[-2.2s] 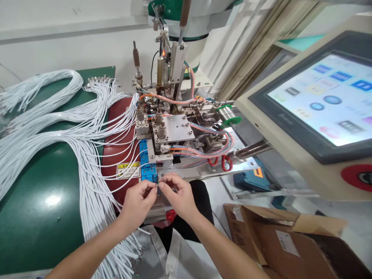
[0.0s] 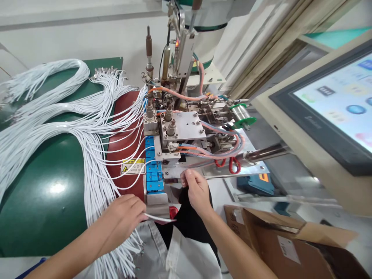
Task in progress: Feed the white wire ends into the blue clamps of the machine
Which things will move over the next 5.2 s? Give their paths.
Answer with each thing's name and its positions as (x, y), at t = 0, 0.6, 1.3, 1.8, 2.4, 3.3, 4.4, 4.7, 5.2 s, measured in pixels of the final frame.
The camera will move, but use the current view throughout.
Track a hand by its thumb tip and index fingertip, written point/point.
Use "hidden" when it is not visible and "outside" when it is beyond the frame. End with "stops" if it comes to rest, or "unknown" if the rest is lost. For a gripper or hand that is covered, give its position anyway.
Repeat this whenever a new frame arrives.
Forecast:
white wire: hidden (171, 187) (166, 186) (165, 185) (164, 187) (164, 185) (161, 183) (155, 178) (155, 177)
right hand: (188, 170)/(182, 181) (175, 185)/(170, 182) (173, 183)/(168, 186) (172, 182)/(170, 187) (170, 185)/(171, 190) (169, 183)/(170, 188) (169, 181)/(168, 187) (166, 176)/(167, 181) (166, 171)/(166, 181)

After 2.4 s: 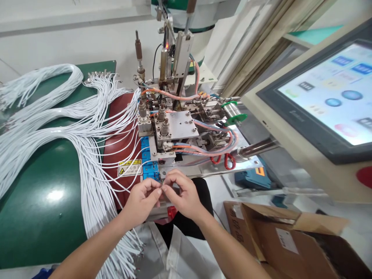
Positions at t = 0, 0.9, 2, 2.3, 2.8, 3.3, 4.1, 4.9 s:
white wire: (160, 187) (160, 184) (157, 182) (151, 179) (151, 177) (151, 177) (134, 171) (134, 171)
white wire: hidden hidden hidden hidden hidden hidden (158, 199) (159, 187)
left hand: (163, 189)/(161, 193) (161, 186)/(162, 190) (155, 185)/(159, 185) (144, 180)/(148, 180) (144, 179)/(148, 182) (144, 181)/(148, 181) (148, 204)/(151, 203) (161, 188)/(166, 188)
right hand: (166, 185)/(167, 190) (165, 183)/(166, 187) (165, 181)/(165, 187) (163, 176)/(164, 181) (162, 171)/(163, 180) (163, 171)/(165, 181) (184, 183)/(173, 188) (170, 186)/(167, 185)

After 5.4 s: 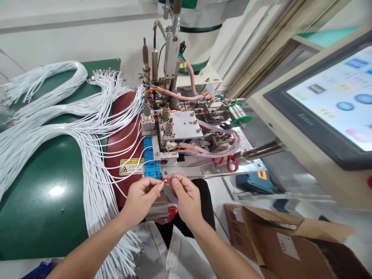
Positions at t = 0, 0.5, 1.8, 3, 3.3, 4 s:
white wire: (162, 184) (161, 183) (159, 182) (154, 177) stops
left hand: (161, 184)/(163, 188) (161, 185)/(161, 188) (158, 186)/(158, 190) (147, 179)/(156, 180) stops
right hand: (172, 179)/(167, 180) (167, 182)/(167, 188) (163, 181)/(163, 183) (165, 176)/(165, 181) (167, 175)/(167, 181) (165, 172)/(167, 182)

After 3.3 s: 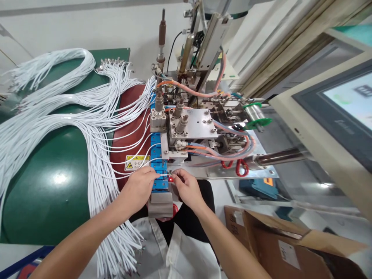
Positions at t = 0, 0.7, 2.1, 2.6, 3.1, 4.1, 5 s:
white wire: (163, 175) (163, 174) (151, 180) stops
white wire: hidden hidden (119, 209) (170, 216) (174, 197) (170, 186) (166, 185)
left hand: (154, 176)/(163, 180) (154, 177)/(162, 180) (125, 225)/(127, 231) (157, 212)/(164, 214) (172, 199)/(176, 183) (169, 191)/(167, 192) (163, 187)/(167, 185)
right hand: (173, 174)/(173, 180) (172, 171)/(172, 182) (195, 176)/(189, 187) (197, 187)/(188, 197) (180, 195)/(175, 197) (177, 184)/(173, 187) (174, 187)/(173, 194)

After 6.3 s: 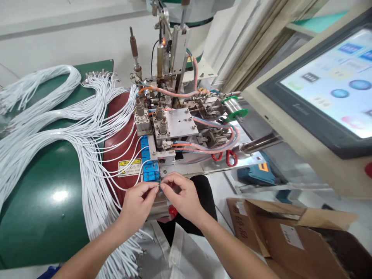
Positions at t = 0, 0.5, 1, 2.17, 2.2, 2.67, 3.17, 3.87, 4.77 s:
white wire: (159, 184) (154, 177) (153, 176) (153, 177) (153, 177) (153, 177) (133, 183) stops
left hand: (156, 188)/(160, 188) (146, 178)/(150, 180) (146, 177)/(151, 179) (146, 178)/(150, 180) (146, 178)/(150, 180) (143, 183)/(150, 179) unknown
right hand: (163, 184)/(162, 189) (165, 175)/(163, 179) (164, 175)/(163, 178) (163, 173)/(163, 178) (163, 173)/(163, 178) (167, 169)/(168, 175) (183, 170)/(181, 176) (171, 188)/(168, 186) (169, 184)/(166, 189)

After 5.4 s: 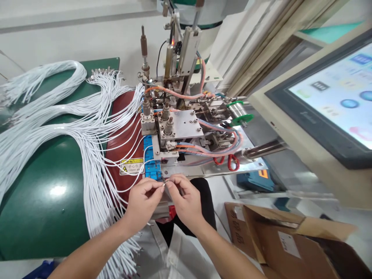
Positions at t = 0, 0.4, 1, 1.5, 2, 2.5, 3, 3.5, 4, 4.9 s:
white wire: (162, 184) (161, 183) (161, 190) (159, 182) (159, 181) (156, 177) (155, 176) (156, 177) (134, 183) (134, 183)
white wire: hidden hidden hidden hidden hidden hidden hidden hidden (136, 221) (166, 189)
left hand: (162, 187)/(166, 189) (159, 187)/(162, 186) (158, 192)/(163, 197) (154, 185)/(157, 188) (155, 184)/(159, 183) (146, 181)/(153, 178) (146, 182)/(152, 180) (146, 185)/(152, 181) (133, 216)/(134, 218) (168, 191)/(174, 181)
right hand: (169, 182)/(168, 187) (168, 183)/(166, 188) (166, 189)/(165, 194) (164, 182)/(162, 184) (165, 182)/(163, 186) (167, 175)/(166, 180) (167, 176)/(166, 180) (164, 169)/(168, 181) (189, 165)/(183, 177) (167, 185)/(171, 187)

